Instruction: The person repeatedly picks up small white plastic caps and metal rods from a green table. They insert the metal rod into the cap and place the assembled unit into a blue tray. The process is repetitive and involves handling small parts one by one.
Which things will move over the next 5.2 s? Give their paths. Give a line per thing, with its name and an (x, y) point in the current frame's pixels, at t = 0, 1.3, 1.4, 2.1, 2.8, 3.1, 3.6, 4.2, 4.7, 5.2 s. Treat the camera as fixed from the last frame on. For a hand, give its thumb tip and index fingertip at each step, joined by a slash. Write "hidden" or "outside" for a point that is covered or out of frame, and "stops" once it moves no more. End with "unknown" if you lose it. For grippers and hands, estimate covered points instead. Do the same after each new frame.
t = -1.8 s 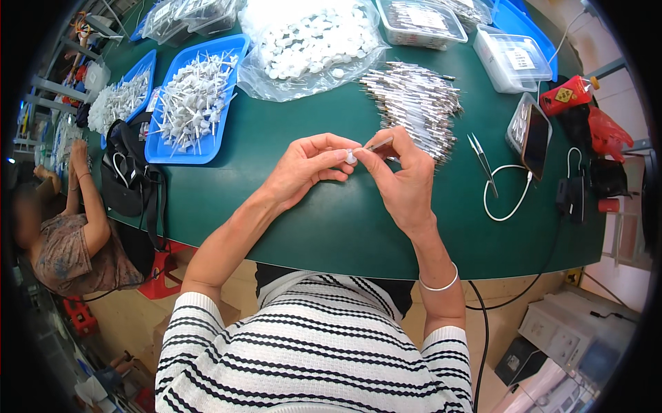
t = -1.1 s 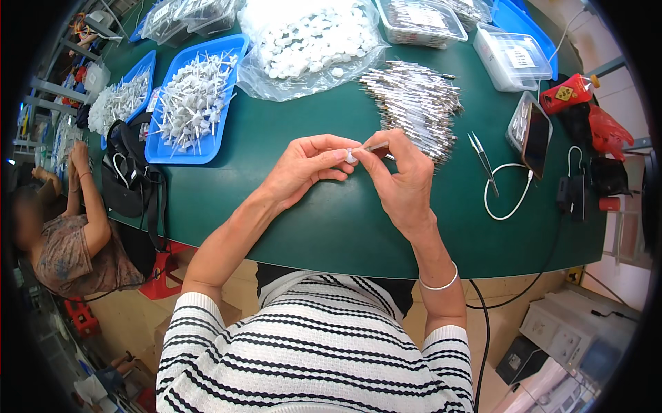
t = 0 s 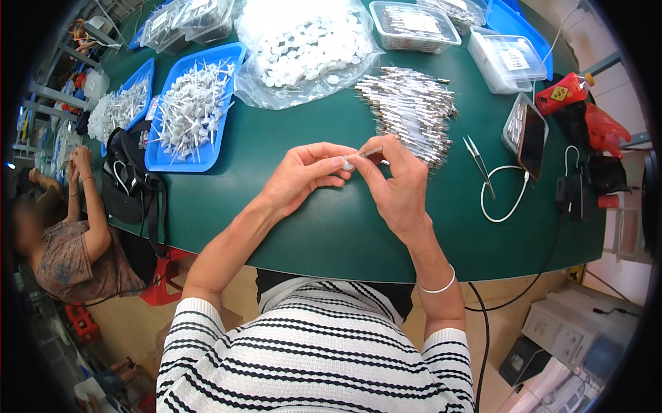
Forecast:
thin metal rod: (368, 153) (370, 150) (370, 150) (369, 150) (371, 150) (373, 148) (374, 144) (372, 145) (367, 139) (367, 135)
right hand: (355, 158)/(369, 155) (355, 154)/(372, 154) (355, 154)/(371, 154) (354, 154)/(370, 154) (354, 154)/(369, 152) (355, 154)/(367, 149) (359, 158)/(364, 137) (357, 157)/(364, 143) (456, 147)/(469, 129) (477, 150)/(480, 150)

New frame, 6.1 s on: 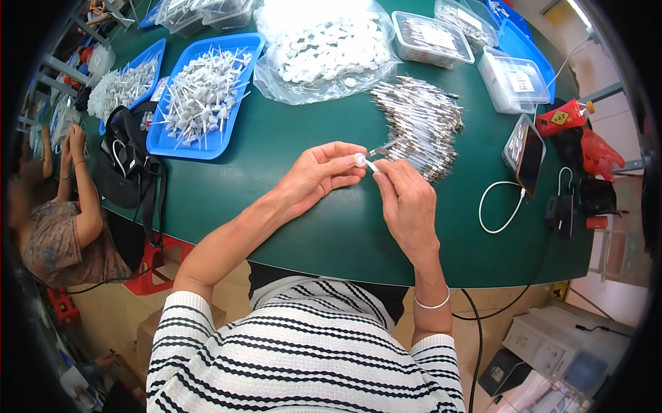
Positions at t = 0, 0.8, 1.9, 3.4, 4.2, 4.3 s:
white plastic cap: (360, 160) (361, 160) (358, 161) (369, 158) (351, 143) (341, 129)
thin metal rod: (383, 148) (382, 157) (377, 160) (385, 156) (373, 151) (365, 134)
metal tweezers: (381, 173) (458, 175) (480, 168) stops
left hand: (353, 158)/(363, 152) (355, 157)/(364, 153) (351, 159)/(361, 155) (361, 151)/(374, 153) (344, 141)/(354, 134) (332, 132)/(342, 120)
right hand: (378, 177)/(380, 167) (455, 173)/(459, 166) (377, 165)/(374, 157) (383, 161)/(378, 155) (377, 164)/(379, 145) (379, 165)/(381, 145)

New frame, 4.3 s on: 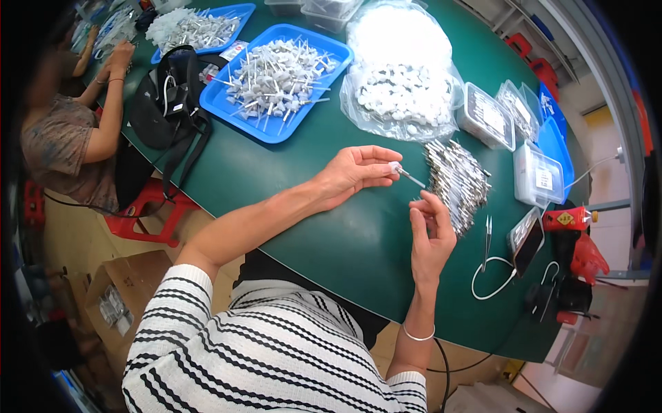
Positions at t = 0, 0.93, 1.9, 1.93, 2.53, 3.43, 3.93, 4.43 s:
white plastic cap: (395, 167) (356, 101) hidden hidden hidden hidden hidden hidden
thin metal rod: (414, 180) (377, 93) hidden hidden hidden hidden hidden hidden
white plastic cap: hidden hidden (388, 155) (389, 157) (410, 200) (402, 206) (405, 209) (398, 207)
thin metal rod: hidden hidden (443, 197) (444, 199) (429, 207) (425, 212) (430, 216) (421, 217)
left hand: (389, 167)/(398, 160) (354, 105)/(359, 98) (388, 160)/(396, 151) (388, 161)/(396, 152) (406, 191)/(408, 197) (407, 198)/(404, 207) (411, 198)/(409, 207) (400, 199)/(398, 206)
right hand: (415, 210)/(423, 194) (391, 220)/(391, 204) (452, 201)/(449, 194) (454, 201)/(451, 195) (420, 203)/(419, 196) (417, 209)/(417, 202) (423, 213)/(423, 207) (406, 213)/(409, 203)

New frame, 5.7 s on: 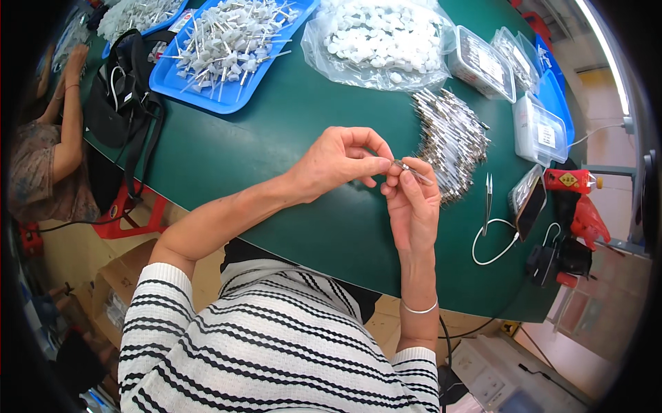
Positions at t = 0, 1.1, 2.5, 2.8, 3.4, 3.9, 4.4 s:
white plastic cap: (394, 168) (388, 170) hidden hidden (389, 162) (389, 158) (386, 156)
left hand: (387, 161)/(389, 161) (386, 165)/(387, 167) (385, 160)/(385, 166) (381, 160)/(381, 165) (382, 158)/(383, 158) (383, 159)/(392, 147) (377, 151)/(389, 146)
right hand: (409, 175)/(407, 158) (399, 178)/(401, 166) (392, 178)/(394, 165) (390, 177)/(394, 164) (407, 174)/(409, 162) (408, 176)/(413, 167) (409, 177)/(415, 169)

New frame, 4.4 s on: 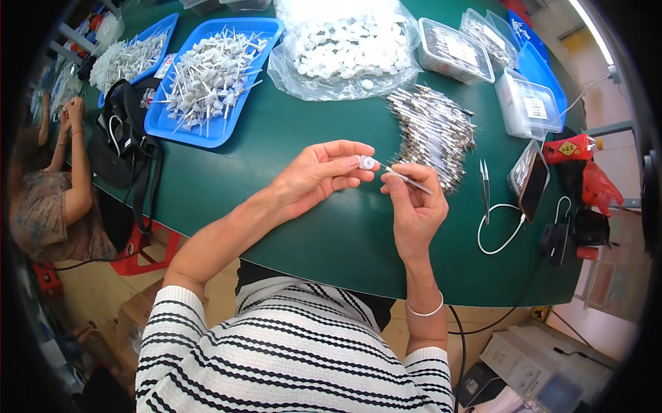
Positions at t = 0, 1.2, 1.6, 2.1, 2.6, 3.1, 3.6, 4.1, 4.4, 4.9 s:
thin metal rod: (409, 180) (405, 177) (401, 177) (401, 178) (398, 179) (396, 179) stops
left hand: (355, 159)/(369, 152) (358, 157)/(371, 159) (357, 157)/(369, 160) (358, 158)/(369, 161) stops

